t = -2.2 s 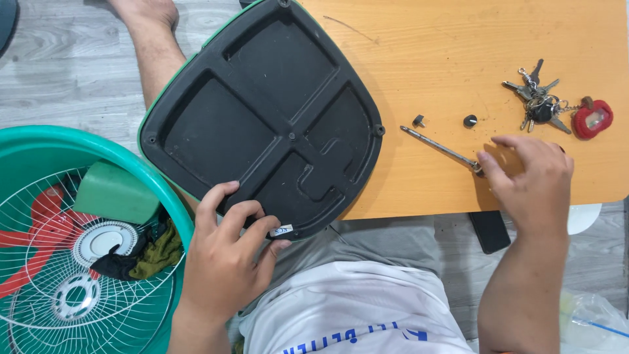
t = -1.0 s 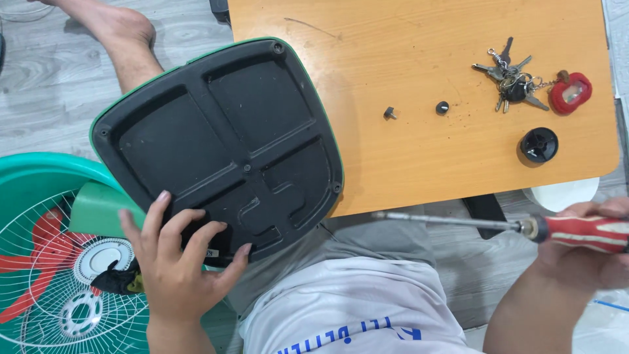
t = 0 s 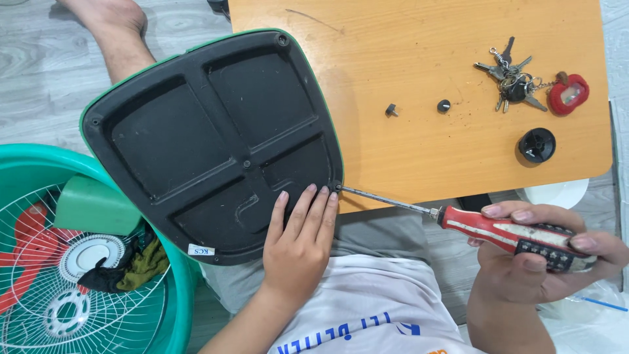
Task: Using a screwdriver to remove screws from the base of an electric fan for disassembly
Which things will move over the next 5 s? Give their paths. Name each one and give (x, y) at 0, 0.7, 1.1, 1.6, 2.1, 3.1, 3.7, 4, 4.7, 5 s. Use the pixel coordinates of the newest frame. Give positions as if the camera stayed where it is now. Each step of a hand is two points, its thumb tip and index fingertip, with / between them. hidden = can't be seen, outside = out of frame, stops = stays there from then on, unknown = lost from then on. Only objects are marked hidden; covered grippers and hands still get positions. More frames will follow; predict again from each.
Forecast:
screwdriver with red stars-and-stripes handle: (467, 222) (435, 241) (456, 227) (456, 232) (457, 184) (419, 239) (464, 157) (458, 168) (471, 170) (458, 181)
black and green fan base: (220, 148) (217, 143) (221, 141) (224, 140) (225, 143) (233, 134) (230, 138) (232, 135) (240, 136) (240, 135)
small metal screw: (338, 187) (333, 184) (335, 187) (338, 185) (336, 187) (319, 198) (343, 179) (341, 181) (345, 181) (341, 184)
left hand: (329, 220)/(332, 192) (331, 218)/(335, 198) (330, 220)/(335, 208) (329, 218)/(327, 219) (326, 222)/(325, 228) (327, 220)/(325, 224) (332, 222)/(327, 226) stops
right hand: (530, 264)/(576, 244) (456, 291)/(502, 258) (487, 272)/(545, 233) (507, 286)/(508, 284) (523, 176)/(535, 108) (584, 317)/(527, 290) (517, 144)/(527, 103) (519, 203)/(521, 143) (540, 152)/(537, 105) (529, 214)/(499, 175)

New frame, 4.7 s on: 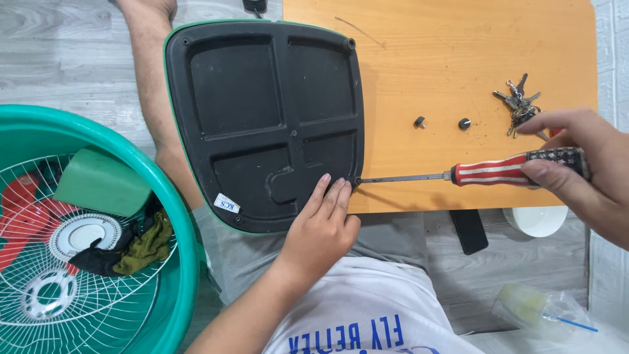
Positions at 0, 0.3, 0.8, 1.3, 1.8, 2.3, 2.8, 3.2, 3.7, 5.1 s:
screwdriver with red stars-and-stripes handle: (477, 174) (468, 180) (478, 191) (468, 193) (481, 180) (466, 192) (473, 186) (452, 190) (473, 190) (475, 187)
right hand: (536, 161)/(533, 123) (527, 211)/(504, 176) (536, 205)/(533, 133) (530, 218)/(494, 192) (516, 197)/(524, 133) (509, 186)/(495, 179) (596, 195)/(593, 175) (586, 259)/(573, 237) (598, 224)/(555, 186) (622, 189)/(617, 150)

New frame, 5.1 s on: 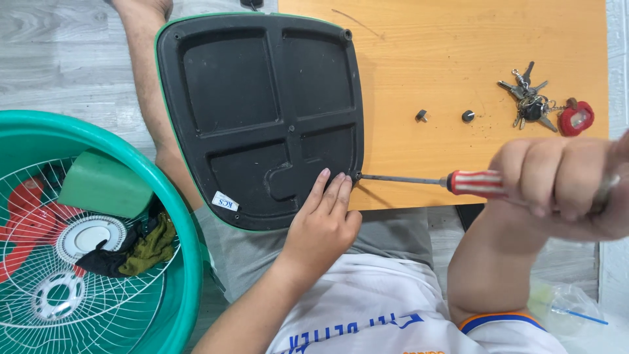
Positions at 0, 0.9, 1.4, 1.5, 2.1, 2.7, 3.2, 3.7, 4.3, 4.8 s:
screwdriver with red stars-and-stripes handle: (478, 183) (452, 208) (479, 169) (476, 183) (460, 177) (467, 178) (483, 147) (474, 145) (482, 149) (436, 183)
right hand: outside/(626, 143) (625, 277)/(559, 268) (627, 179)/(600, 144) outside/(602, 185) (605, 215)/(574, 196) (623, 202)/(593, 165) (628, 136)/(572, 97) (614, 114)/(586, 101) (569, 147)/(560, 106) (546, 210)/(530, 186)

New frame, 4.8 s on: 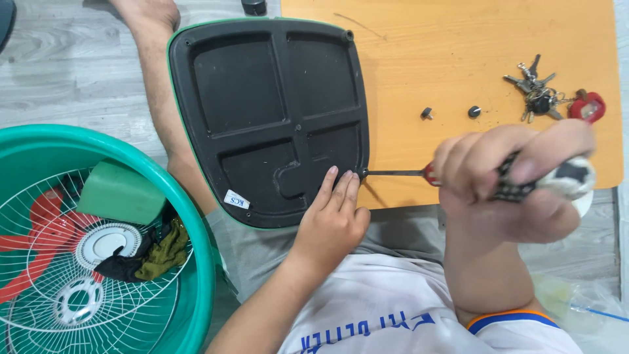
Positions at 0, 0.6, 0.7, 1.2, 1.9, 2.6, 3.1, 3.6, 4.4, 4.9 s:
screwdriver with red stars-and-stripes handle: (437, 174) (465, 146) (478, 148) (450, 166) (481, 162) (461, 154) (483, 155) (473, 145) (473, 142) (460, 194)
right hand: (545, 194)/(529, 173) (570, 154)/(532, 91) (585, 164)/(547, 106) (581, 179)/(565, 180) (558, 137)/(599, 120) (531, 149)/(575, 129) (499, 166)/(565, 105) (533, 164)/(508, 141) (516, 148)/(497, 118) (523, 204)/(474, 207)

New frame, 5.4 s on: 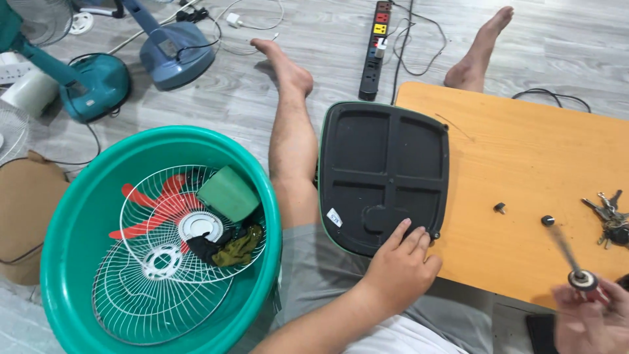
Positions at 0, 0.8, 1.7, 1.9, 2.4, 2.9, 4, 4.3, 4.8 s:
screwdriver with red stars-and-stripes handle: (580, 278) (598, 240) (589, 233) (548, 263) (519, 285) (537, 280) (539, 285) (547, 290) (549, 290)
small metal screw: (436, 235) (436, 235) (436, 235) (436, 235) (436, 235) (436, 235) (439, 243) stops
left hand: (431, 266)/(425, 260) (371, 288)/(391, 291) (371, 288)/(390, 292) (369, 289)/(383, 289) (395, 335)/(409, 329) (422, 262)/(437, 229) (419, 253)/(429, 233) (426, 252)/(434, 234) (421, 255)/(432, 235)
right hand: (592, 305)/(602, 281) (599, 260)/(575, 242) (592, 263)/(567, 244) (572, 295)/(566, 274) (555, 314)/(571, 299) (605, 304)/(628, 293) (612, 308)/outside (617, 318)/outside (609, 323)/(628, 299)

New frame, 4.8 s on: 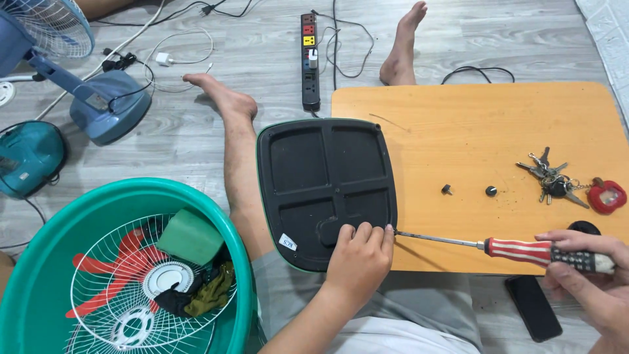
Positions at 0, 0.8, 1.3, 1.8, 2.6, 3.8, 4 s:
screwdriver with red stars-and-stripes handle: (501, 249) (499, 246) (499, 237) (498, 245) (484, 266) (486, 250) (487, 249)
left hand: (381, 245)/(386, 223) (381, 240)/(388, 222) (380, 240)/(387, 225) (381, 241)/(387, 222) (380, 245)/(383, 237) (381, 245)/(384, 250) (381, 244)/(384, 249)
right hand: (556, 266)/(566, 240) (554, 267)/(567, 236) (553, 253)/(545, 233) (553, 275)/(552, 255) (524, 285)/(498, 276) (533, 285)/(506, 255) (539, 280)/(503, 268)

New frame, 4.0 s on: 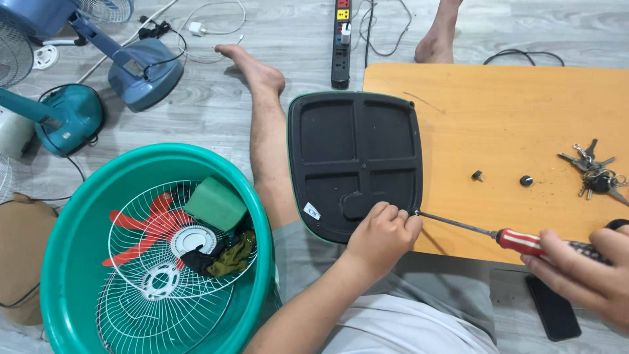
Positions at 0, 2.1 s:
screwdriver with red stars-and-stripes handle: (513, 240) (524, 227)
right hand: (568, 274)/(529, 260) (577, 216)/(578, 211)

